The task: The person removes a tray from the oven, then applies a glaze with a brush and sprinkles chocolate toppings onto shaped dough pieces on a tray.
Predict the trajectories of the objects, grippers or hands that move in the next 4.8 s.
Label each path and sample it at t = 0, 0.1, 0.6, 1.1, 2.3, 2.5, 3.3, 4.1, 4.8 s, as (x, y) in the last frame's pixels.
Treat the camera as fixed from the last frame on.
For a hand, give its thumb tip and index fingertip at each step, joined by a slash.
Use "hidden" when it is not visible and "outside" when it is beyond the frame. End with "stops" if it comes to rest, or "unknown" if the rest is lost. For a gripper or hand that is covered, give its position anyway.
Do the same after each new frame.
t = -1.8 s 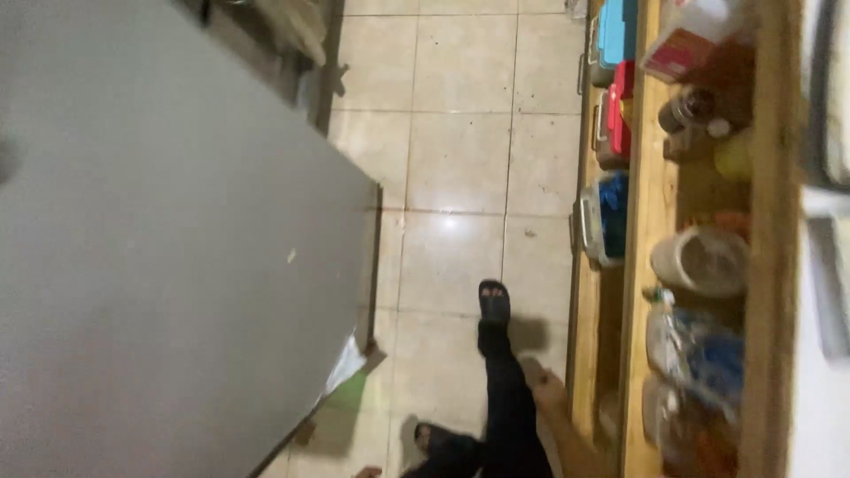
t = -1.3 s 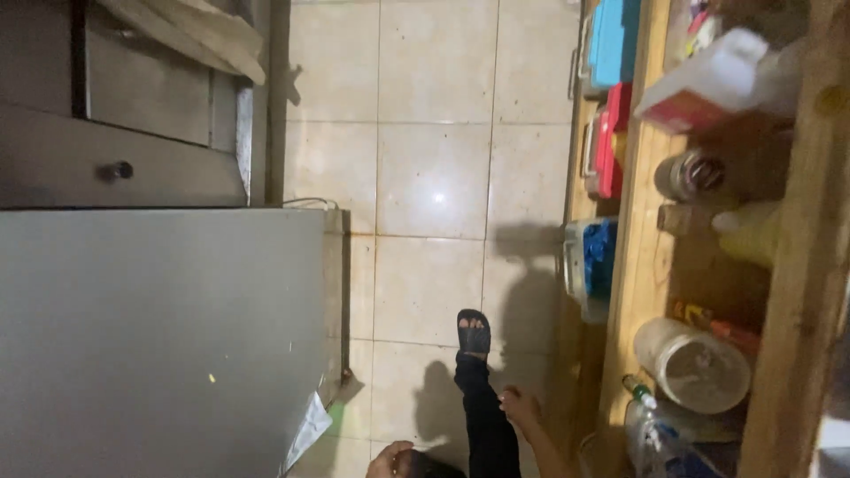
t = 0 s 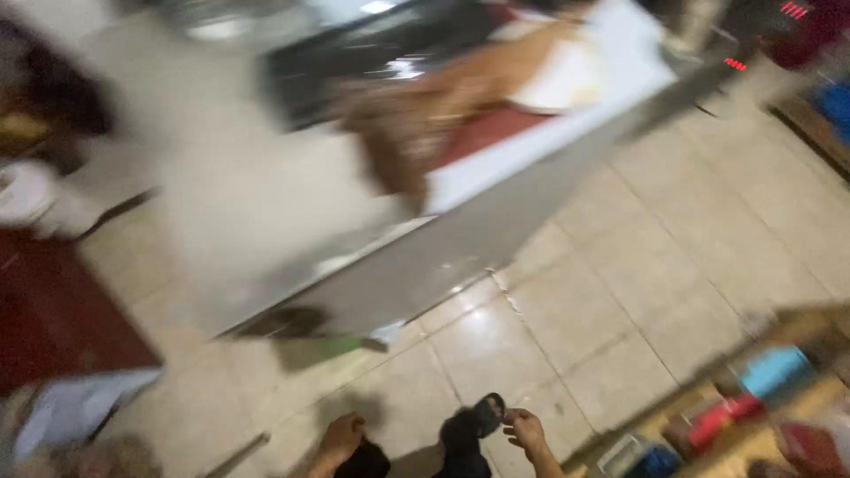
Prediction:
metal oven door with window: hidden hidden (503, 183) (503, 183) (541, 359) (554, 349) outside outside outside
black baking tray of shaped dough: hidden hidden hidden hidden hidden hidden hidden (557, 294) (522, 331)
left hand: (358, 422)/(364, 423) (364, 438)/(374, 417) outside outside (450, 361)/(455, 355) (457, 362)/(441, 357) (353, 324)/(353, 323) (506, 279)/(542, 270) (365, 349)/(402, 341)
right hand: (509, 414)/(505, 414) (515, 399)/(512, 405) (495, 343)/(492, 335) (500, 331)/(497, 337) (409, 404)/(420, 403) (429, 396)/(432, 393) outside (332, 472)/(335, 466) (439, 383)/(424, 373)

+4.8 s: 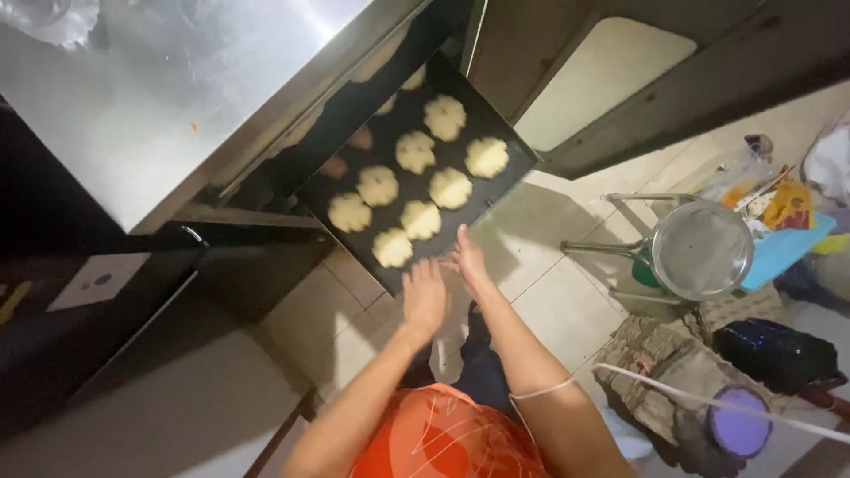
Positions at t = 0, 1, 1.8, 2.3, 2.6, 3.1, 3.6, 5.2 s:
black baking tray of shaped dough: (398, 153) (467, 227) (357, 315) (403, 358) (423, 376) (415, 346) (446, 315) hidden
left hand: (447, 296)/(432, 263) (375, 286)/(370, 277) (368, 278)/(368, 271) (369, 279)/(362, 276) (368, 282)/(353, 284) (368, 282)/(370, 267) (376, 275)/(380, 264) outside
right hand: (460, 220)/(456, 237) (590, 345)/(577, 344) (565, 338)/(568, 339) (562, 361)/(561, 328) (554, 370)/(557, 328) (589, 344)/(575, 337) (586, 338)/(577, 333) unknown

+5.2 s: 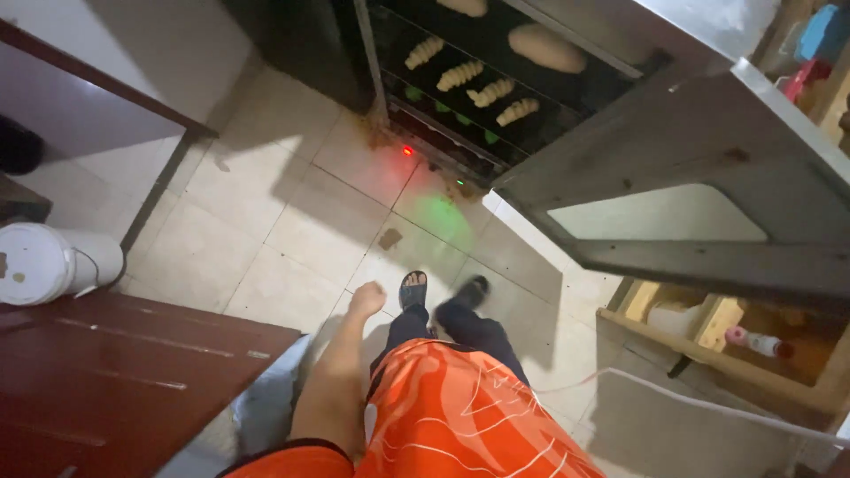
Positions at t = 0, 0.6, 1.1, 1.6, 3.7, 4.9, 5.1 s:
metal oven door with window: (671, 206) (596, 249) (541, 281) (464, 134) (449, 119) hidden hidden
left hand: (381, 292)/(383, 293) (326, 246)/(325, 246) (330, 251)/(341, 247) (302, 117)/(313, 127) (408, 230)/(402, 228) (661, 202)/(648, 202) (723, 210)/(711, 210)

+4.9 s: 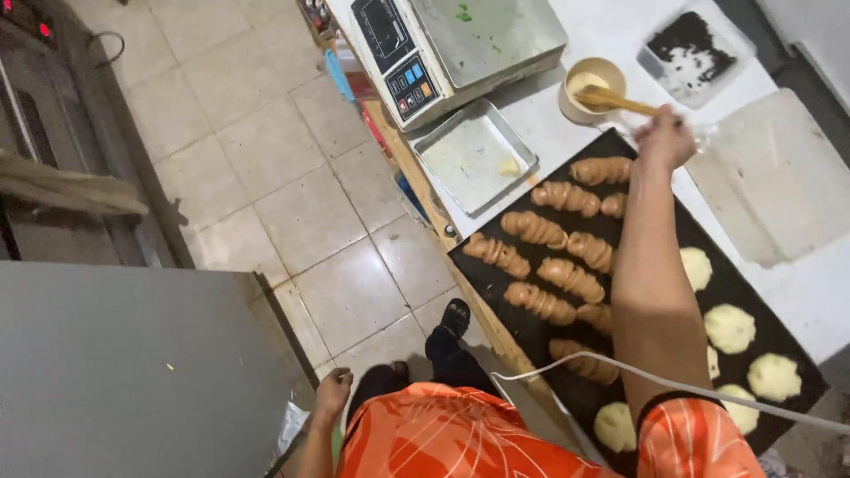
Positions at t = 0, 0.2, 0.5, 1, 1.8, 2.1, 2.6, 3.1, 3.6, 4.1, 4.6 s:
wooden pastry brush: (631, 105) (639, 74) (637, 57) (657, 124) (696, 258) (793, 321) (740, 356) (637, 318) (650, 394) (719, 342) (651, 326)
left hand: (350, 372)/(350, 369) (373, 352)/(374, 349) (416, 247)/(415, 236) (450, 191)/(440, 165) (372, 357)/(376, 349) (436, 374)/(440, 363) (580, 400)/(570, 413) (438, 458)/(436, 453) outside outside outside
right hand: (675, 100)/(659, 110) (653, 60)/(656, 59) (629, 46)/(628, 60) (692, 95)/(690, 84) (703, 250)/(683, 242) (788, 315)/(774, 297) (695, 359)/(700, 343) (608, 337)/(631, 344) (626, 389)/(630, 382) (675, 351)/(684, 344) (625, 339)/(638, 335)

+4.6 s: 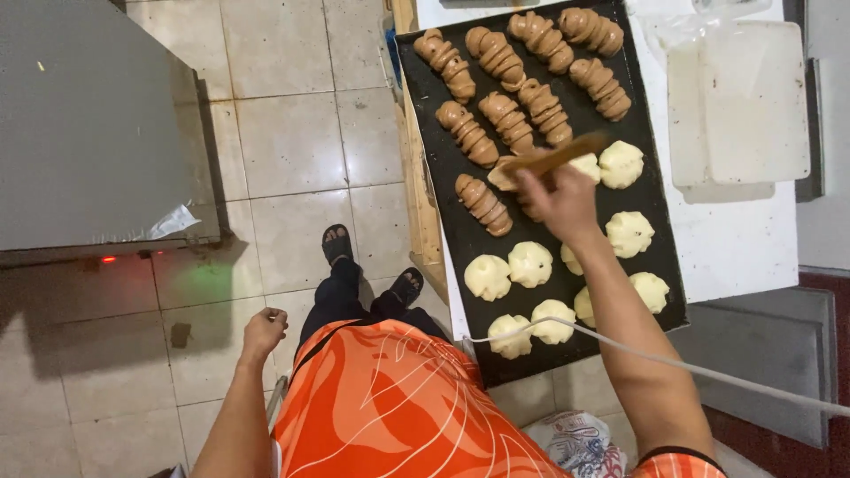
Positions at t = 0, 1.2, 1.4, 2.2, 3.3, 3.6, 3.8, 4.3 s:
wooden pastry brush: (547, 159) (505, 88) (480, 100) (580, 130) outside outside outside (477, 50)
left hand: (285, 316)/(283, 315) (282, 296)/(283, 296) (272, 308)/(272, 309) (276, 276)/(275, 278) (224, 171)/(226, 183) (230, 143)/(235, 150) (234, 167)/(236, 174) (249, 199)/(248, 207)
right hand: (516, 164)/(531, 169) (478, 104)/(498, 118) (451, 111)/(470, 118) (547, 127)/(558, 129) outside (457, 1)/(474, 10) outside/(442, 2) (453, 45)/(460, 53)

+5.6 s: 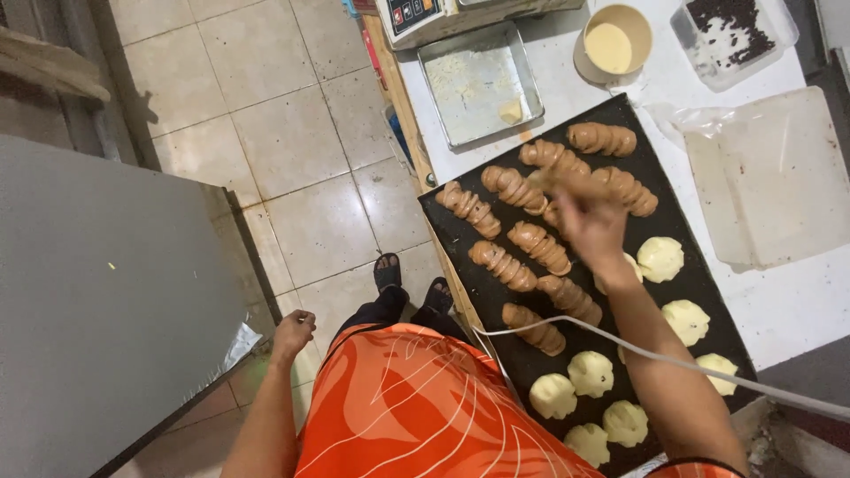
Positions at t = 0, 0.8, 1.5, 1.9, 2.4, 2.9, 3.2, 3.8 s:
wooden pastry brush: (578, 187) (667, 201) (703, 236) (645, 21) (620, 195) (632, 229) (623, 253) (665, 251)
left hand: (313, 316)/(312, 317) (322, 313)/(318, 311) (320, 304)/(319, 308) (302, 318)/(305, 321) (311, 340)/(311, 350) (335, 296)/(333, 296) (313, 339)/(310, 340) (331, 304)/(328, 304)
right hand: (539, 194)/(544, 202) (624, 211)/(631, 219) (658, 223)/(670, 217) (637, 25)/(644, 40) (590, 205)/(593, 201) (583, 235)/(596, 249) (590, 270)/(582, 247) (619, 247)/(629, 247)

